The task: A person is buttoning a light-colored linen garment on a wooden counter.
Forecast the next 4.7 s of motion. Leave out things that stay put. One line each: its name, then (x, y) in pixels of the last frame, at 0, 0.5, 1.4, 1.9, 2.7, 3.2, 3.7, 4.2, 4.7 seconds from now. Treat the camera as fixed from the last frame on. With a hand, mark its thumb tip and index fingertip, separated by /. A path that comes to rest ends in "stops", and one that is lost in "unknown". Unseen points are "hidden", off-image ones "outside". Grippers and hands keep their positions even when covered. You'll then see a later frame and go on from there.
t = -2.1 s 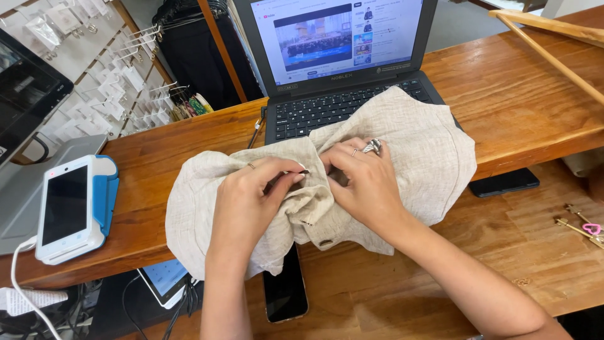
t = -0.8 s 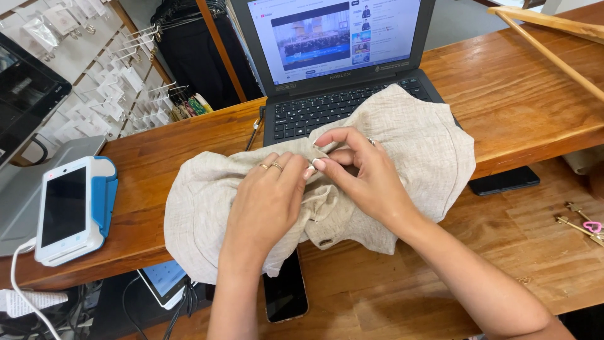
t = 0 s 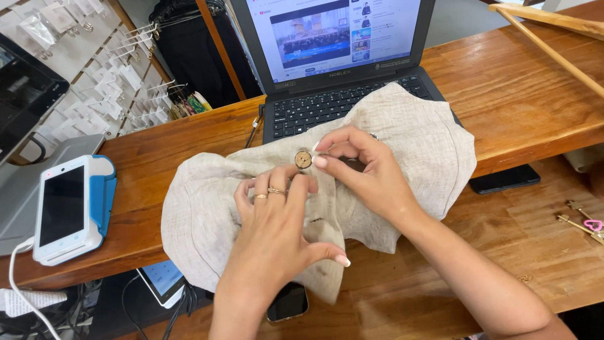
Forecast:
light linen buttoned garment: (319, 189) (317, 185) (314, 187) (317, 173) stops
left hand: (348, 262)/(311, 193) (318, 193)/(304, 181) (218, 204)/(203, 219) (198, 141)/(190, 145) (333, 196)/(299, 177) (288, 187)/(283, 186) (294, 185)/(293, 180) (303, 185)/(298, 182) (303, 187)/(294, 182)
right hand: (317, 160)/(319, 154) (327, 152)/(323, 145) (411, 159)/(424, 143) (406, 103)/(421, 87) (336, 166)/(305, 168) (307, 185)/(317, 175) (323, 186)/(330, 188) (315, 167)/(313, 165) (324, 181)/(323, 182)

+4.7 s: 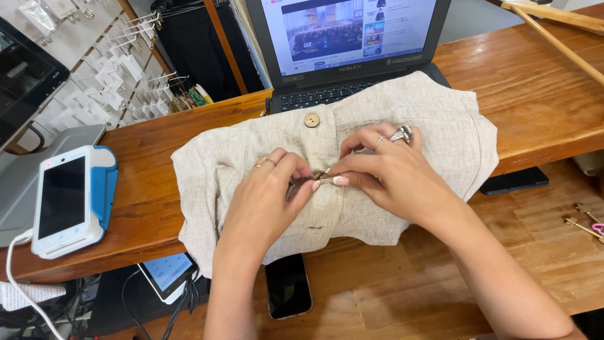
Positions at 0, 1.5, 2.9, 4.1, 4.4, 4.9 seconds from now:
left hand: (314, 186)/(306, 180) (308, 218)/(299, 208) (323, 247)/(331, 234) (329, 269)/(327, 246) (326, 273)/(325, 241) (338, 269)/(312, 245)
right hand: (337, 180)/(335, 181) (355, 211)/(346, 208) (331, 235)/(331, 236) (338, 226)/(341, 208) (340, 231)/(349, 205) (349, 228)/(355, 204)

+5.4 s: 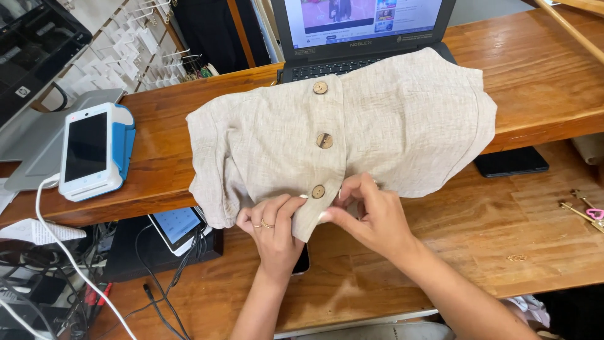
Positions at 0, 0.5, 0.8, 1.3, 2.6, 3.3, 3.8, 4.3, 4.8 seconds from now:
light linen buttoned garment: (335, 140) (335, 141) (336, 143) (338, 143) (329, 148) (326, 149) (326, 145) (326, 145) (323, 152)
left hand: (298, 205)/(305, 199) (312, 210)/(306, 205) (319, 214)/(311, 208) (314, 196)/(318, 196) (324, 192)/(284, 166) (297, 153)/(303, 153) (297, 151)/(306, 144) (304, 160)/(306, 166) (310, 141)/(283, 124)
right hand: (323, 213)/(343, 197) (321, 213)/(344, 191) (336, 200)/(335, 203) (334, 193)/(338, 201) (320, 161)/(340, 151) (320, 172)/(321, 151) (322, 168)/(322, 157) (326, 170)/(331, 156) (327, 188)/(337, 185)

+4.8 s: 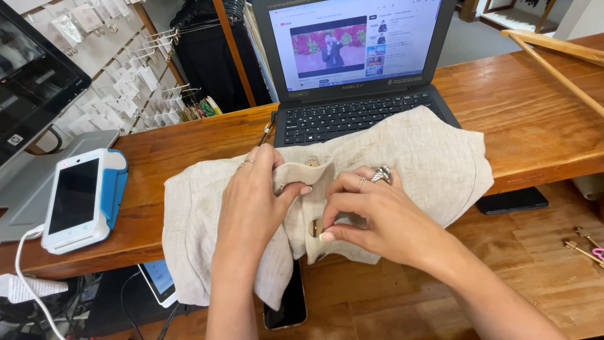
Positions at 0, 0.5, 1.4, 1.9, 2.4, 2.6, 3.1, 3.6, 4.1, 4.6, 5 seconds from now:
light linen buttoned garment: (319, 200) (322, 206) (322, 206) (323, 206) (323, 206) (322, 206) (323, 207) (328, 207) stops
left hand: (306, 188)/(278, 172) (287, 180)/(304, 171) (307, 170)/(307, 165) (323, 175)/(320, 169) (288, 145)/(292, 161) (311, 160)/(309, 168) (322, 179)/(326, 175) (319, 222)/(332, 197) (319, 177)/(317, 167) (311, 169)/(309, 172) (309, 168)/(312, 169)
right hand: (324, 238)/(334, 235) (318, 181)/(330, 161) (334, 178)/(324, 182) (330, 177)/(335, 177) (327, 184)/(327, 183) (326, 186)/(328, 180) (326, 185)/(329, 153) (342, 176)/(336, 174) (327, 170)/(336, 173) (332, 164)/(326, 165) (327, 178)/(329, 171)

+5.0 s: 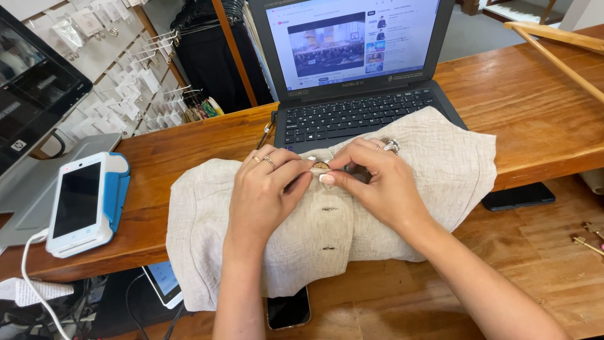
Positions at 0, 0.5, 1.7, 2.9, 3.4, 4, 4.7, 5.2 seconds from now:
light linen buttoned garment: (330, 206) (328, 209) (331, 209) (326, 182) (324, 183) (321, 183) stops
left hand: (308, 167)/(311, 168) (316, 181)/(318, 171) (230, 191)/(211, 174) (344, 203)/(312, 172) (320, 190)/(309, 172) (293, 185)/(294, 187) (295, 178)/(302, 180) (299, 192)/(299, 189)
right hand: (327, 177)/(329, 170) (330, 167)/(331, 173) (378, 160)/(378, 129) (363, 172)/(347, 167) (349, 178)/(310, 158) (314, 189)/(317, 180) (328, 188)/(326, 184) (313, 179)/(317, 182)

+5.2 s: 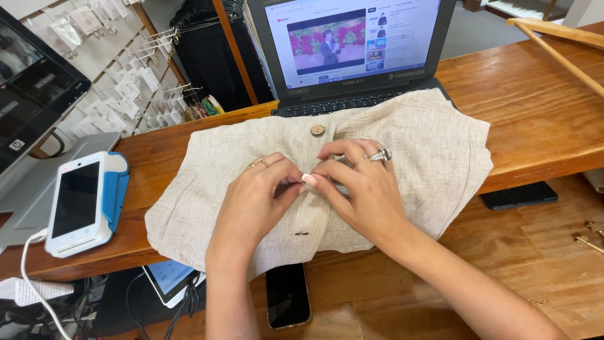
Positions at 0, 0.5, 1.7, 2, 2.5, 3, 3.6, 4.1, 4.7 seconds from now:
smartphone in a clear case: (288, 294) (288, 294) (288, 294) (288, 294) (289, 284) (293, 297) outside stops
left hand: (299, 190)/(299, 187) (298, 194)/(296, 183) (303, 192)/(288, 183) (296, 233)/(281, 237) (313, 266)/(270, 281) (313, 274)/(277, 275) (261, 260)/(253, 263) (317, 223)/(305, 201) (288, 262)/(285, 245)
right hand: (313, 177)/(317, 180) (314, 182)/(317, 190) (316, 180)/(327, 191) (315, 181)/(330, 192) (307, 186)/(323, 188) (305, 187)/(323, 188) (307, 183)/(319, 186) (314, 178)/(322, 182) (329, 214)/(334, 204)

